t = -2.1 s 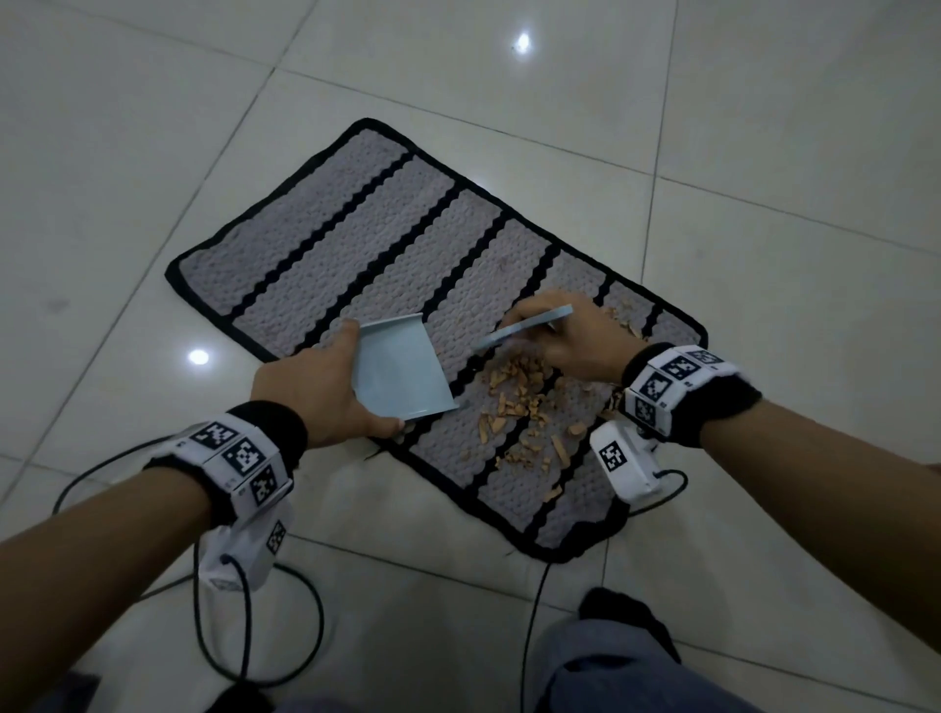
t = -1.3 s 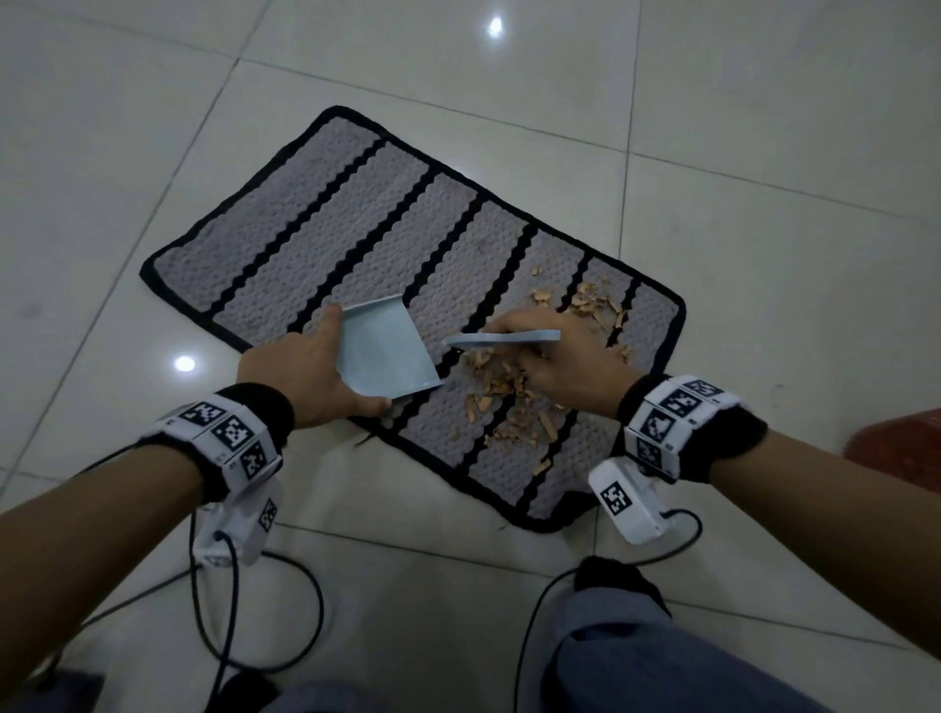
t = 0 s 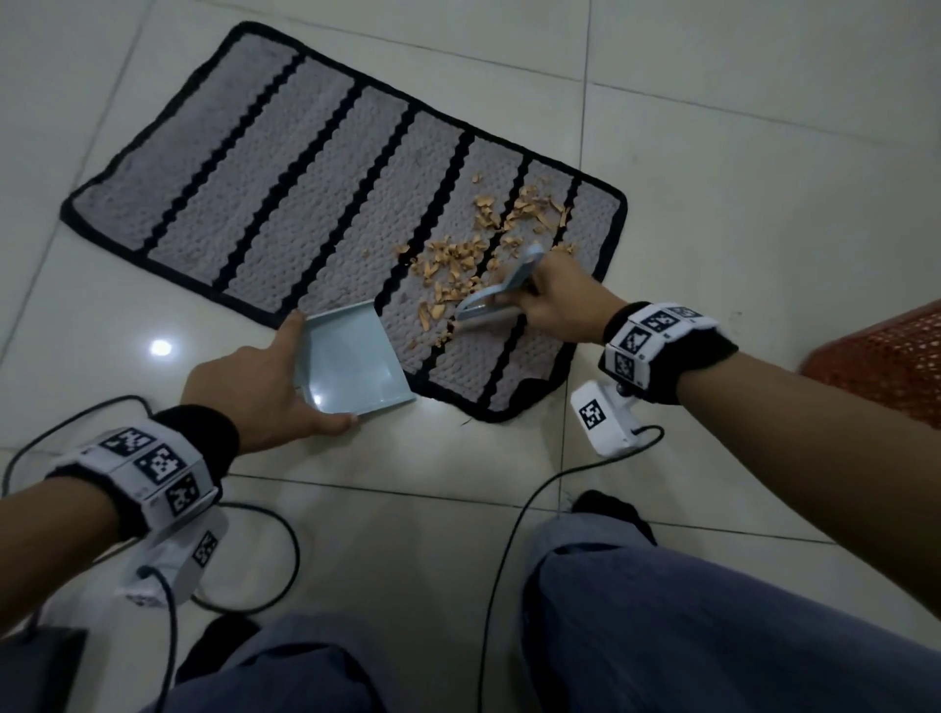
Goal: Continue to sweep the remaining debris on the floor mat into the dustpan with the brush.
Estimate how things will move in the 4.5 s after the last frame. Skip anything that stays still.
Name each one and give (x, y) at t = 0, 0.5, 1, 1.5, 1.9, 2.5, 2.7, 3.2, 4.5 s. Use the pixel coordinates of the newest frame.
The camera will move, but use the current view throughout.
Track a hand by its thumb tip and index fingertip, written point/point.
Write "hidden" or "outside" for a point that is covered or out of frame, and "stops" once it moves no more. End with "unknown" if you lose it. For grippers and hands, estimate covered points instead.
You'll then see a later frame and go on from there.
light blue dustpan: (353, 362) (351, 361) (352, 361) (353, 362) (346, 352) (315, 335) (316, 336) (313, 326) (392, 304)
light blue hand brush: (497, 294) (482, 296) (457, 296) (437, 301) (414, 279) (357, 246) (400, 241) (406, 242) (461, 235)
pile of tan debris chips: (473, 257) (469, 255) (473, 242) (492, 236) (504, 227) (504, 227) (504, 227) (504, 227) (446, 264)
left hand: (358, 419)/(297, 307) (357, 418)/(295, 308) (360, 421)/(299, 309) (361, 419)/(297, 306) (353, 407)/(293, 305) (327, 385)/(261, 287) (328, 386)/(259, 289) (326, 376)/(267, 282) (414, 350)/(335, 269)
right hand: (500, 295)/(516, 309) (480, 295)/(493, 304) (451, 297)/(473, 309) (436, 302)/(464, 312) (405, 272)/(438, 288) (353, 241)/(363, 253) (399, 234)/(405, 245) (409, 232)/(412, 251) (472, 248)/(468, 247)

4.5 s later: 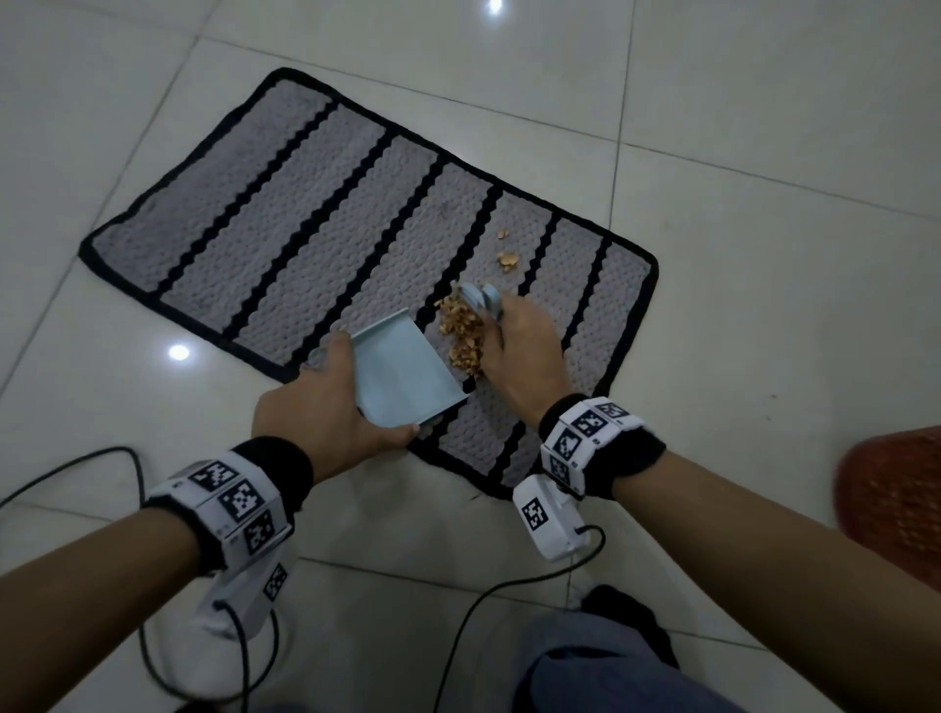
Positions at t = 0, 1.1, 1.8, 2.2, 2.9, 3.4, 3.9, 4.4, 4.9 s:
light blue hand brush: (479, 301) (521, 309) (521, 353) (513, 332) (530, 332) (580, 266) (477, 306) (435, 322) (511, 211)
pile of tan debris chips: (462, 334) (424, 373) (426, 374) (425, 372) (425, 372) (425, 373) (424, 369) (402, 377) (406, 377)
right hand: (491, 316)/(486, 312) (530, 303)/(530, 312) (519, 354)/(521, 361) (511, 334)/(511, 342) (526, 327)/(535, 332) (580, 262)/(575, 286) (488, 329)/(484, 308) (442, 329)/(441, 324) (522, 212)/(517, 216)

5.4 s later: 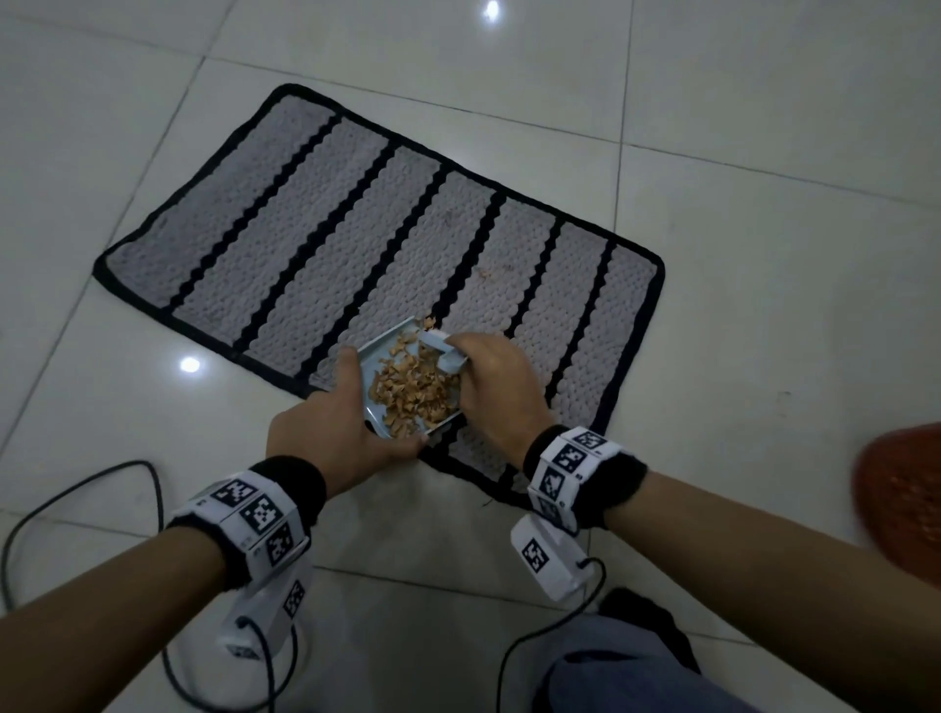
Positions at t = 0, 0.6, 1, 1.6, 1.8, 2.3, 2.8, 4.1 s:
light blue dustpan: (409, 381) (413, 382) (412, 380) (397, 381) (375, 380) (332, 403) (333, 404) (342, 397)
light blue hand brush: (444, 350) (504, 247) (448, 323) (450, 332) (475, 312) (463, 296) (433, 307) (441, 329)
pile of tan debris chips: (412, 385) (416, 385) (413, 383) (397, 388) (373, 389) (331, 409) (331, 412) (337, 402)
left hand: (427, 437)/(351, 346) (426, 436)/(349, 340) (427, 437)/(350, 345) (416, 436)/(338, 348) (393, 436)/(315, 353) (348, 461)/(275, 364) (349, 460)/(276, 361) (353, 454)/(284, 358)
right hand: (464, 371)/(450, 348) (513, 260)/(508, 272) (465, 334)/(454, 323) (453, 328)/(466, 362) (479, 297)/(483, 338) (469, 316)/(470, 304) (443, 312)/(440, 333) (438, 324)/(451, 333)

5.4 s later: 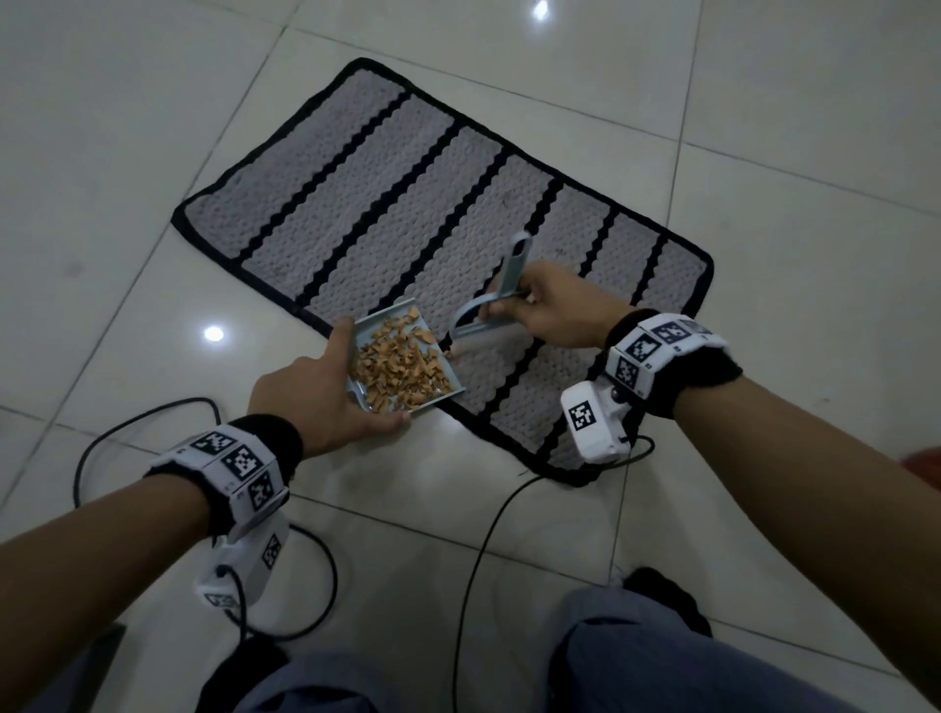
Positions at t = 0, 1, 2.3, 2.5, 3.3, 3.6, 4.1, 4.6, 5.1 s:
light blue dustpan: (401, 362) (400, 361) (324, 365) (328, 373) (376, 347) (397, 339) (368, 378) (375, 373) (381, 366)
light blue hand brush: (494, 306) (420, 342) (465, 285) (456, 294) (427, 301) (459, 293) (489, 303) (399, 364) (481, 319)
pile of tan debris chips: (398, 365) (397, 371) (315, 376) (319, 384) (369, 358) (388, 349) (357, 386) (365, 383) (371, 375)
left hand: (413, 413)/(346, 314) (421, 416)/(350, 322) (340, 418)/(265, 334) (347, 427)/(273, 342) (395, 400)/(324, 320) (413, 393)/(342, 311) (382, 429)/(312, 342) (399, 425)/(329, 342) (400, 414)/(331, 335)
right hand: (490, 301)/(493, 316) (437, 361)/(433, 347) (474, 256)/(458, 273) (460, 268)/(449, 285) (435, 298)/(435, 298) (465, 288)/(469, 299) (496, 315)/(491, 319) (423, 378)/(407, 363) (485, 331)/(479, 336)

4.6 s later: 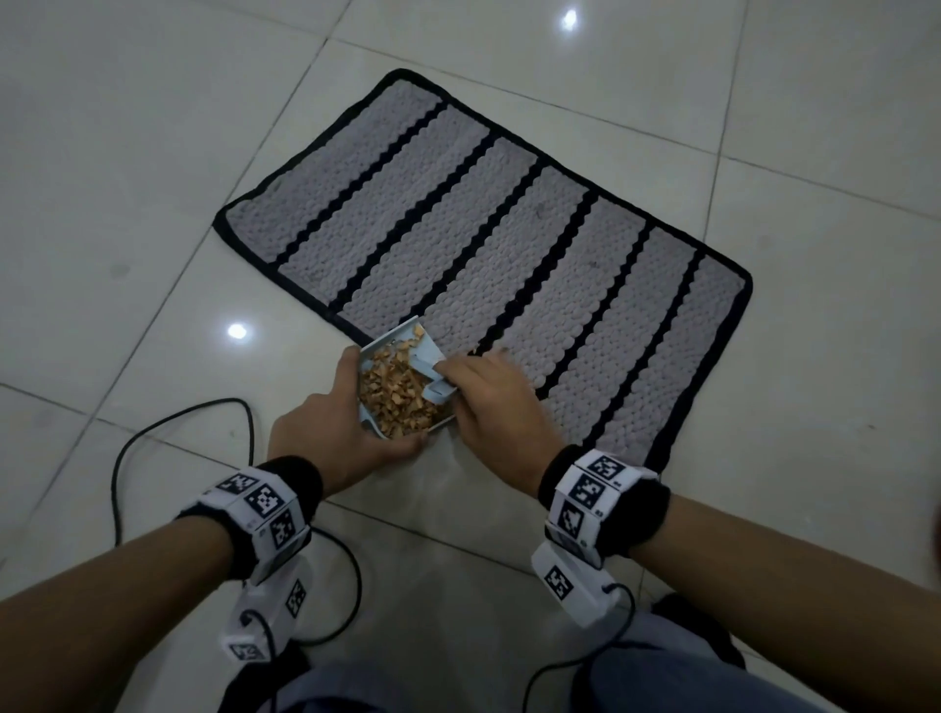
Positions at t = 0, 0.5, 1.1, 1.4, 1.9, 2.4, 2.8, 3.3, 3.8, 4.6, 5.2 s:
light blue dustpan: (406, 381) (412, 374) (406, 373) (421, 386) (448, 392) (450, 385) (442, 391) (440, 393) (442, 392) (430, 382) (400, 390)
light blue hand brush: (431, 373) (515, 331) (436, 398) (531, 361) (503, 369) (504, 399) (534, 355) (504, 376) (475, 341) (471, 377) (450, 402)
pile of tan debris chips: (396, 391) (402, 383) (394, 384) (410, 396) (438, 400) (438, 395) (430, 401) (430, 404) (432, 405) (423, 394) (392, 401)
left hand: (429, 435)/(362, 349) (430, 424)/(364, 342) (429, 430)/(360, 344) (432, 443)/(370, 344) (461, 449)/(397, 346) (461, 444)/(400, 348) (452, 449)/(389, 353) (453, 451)/(386, 356) (456, 449)/(385, 360) (451, 439)/(381, 348) (422, 447)/(354, 356)
right hand: (456, 388)/(439, 372) (519, 343)/(511, 347) (455, 398)/(444, 381) (540, 366)/(528, 377) (513, 382)/(504, 379) (516, 407)/(502, 391) (536, 366)/(530, 379) (513, 383)/(502, 381) (496, 358)/(481, 338) (489, 382)/(470, 368) (450, 407)/(443, 395)

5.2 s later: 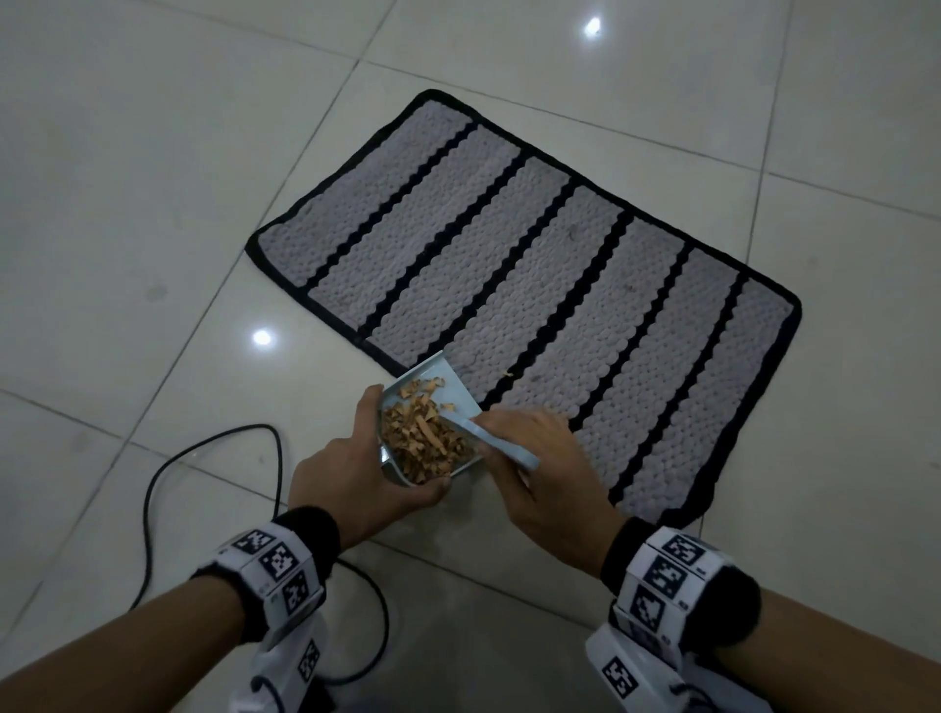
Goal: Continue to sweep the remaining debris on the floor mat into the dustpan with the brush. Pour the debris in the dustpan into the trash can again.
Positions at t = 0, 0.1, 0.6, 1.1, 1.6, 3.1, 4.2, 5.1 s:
light blue dustpan: (429, 420) (426, 422) (438, 417) (443, 415) (440, 412) outside outside outside
light blue hand brush: (482, 437) (495, 430) (501, 375) (523, 377) (462, 421) outside outside outside
pile of tan debris chips: (422, 432) (421, 434) (430, 428) (432, 425) (426, 422) outside outside outside
left hand: (452, 481)/(383, 384) (451, 482)/(382, 387) (455, 472)/(383, 377) (458, 471)/(387, 380) (462, 474)/(395, 380) outside unknown
right hand: (483, 443)/(475, 429) (499, 429)/(496, 440) (506, 391)/(498, 374) (528, 389)/(517, 388) (481, 432)/(468, 409) outside outside outside

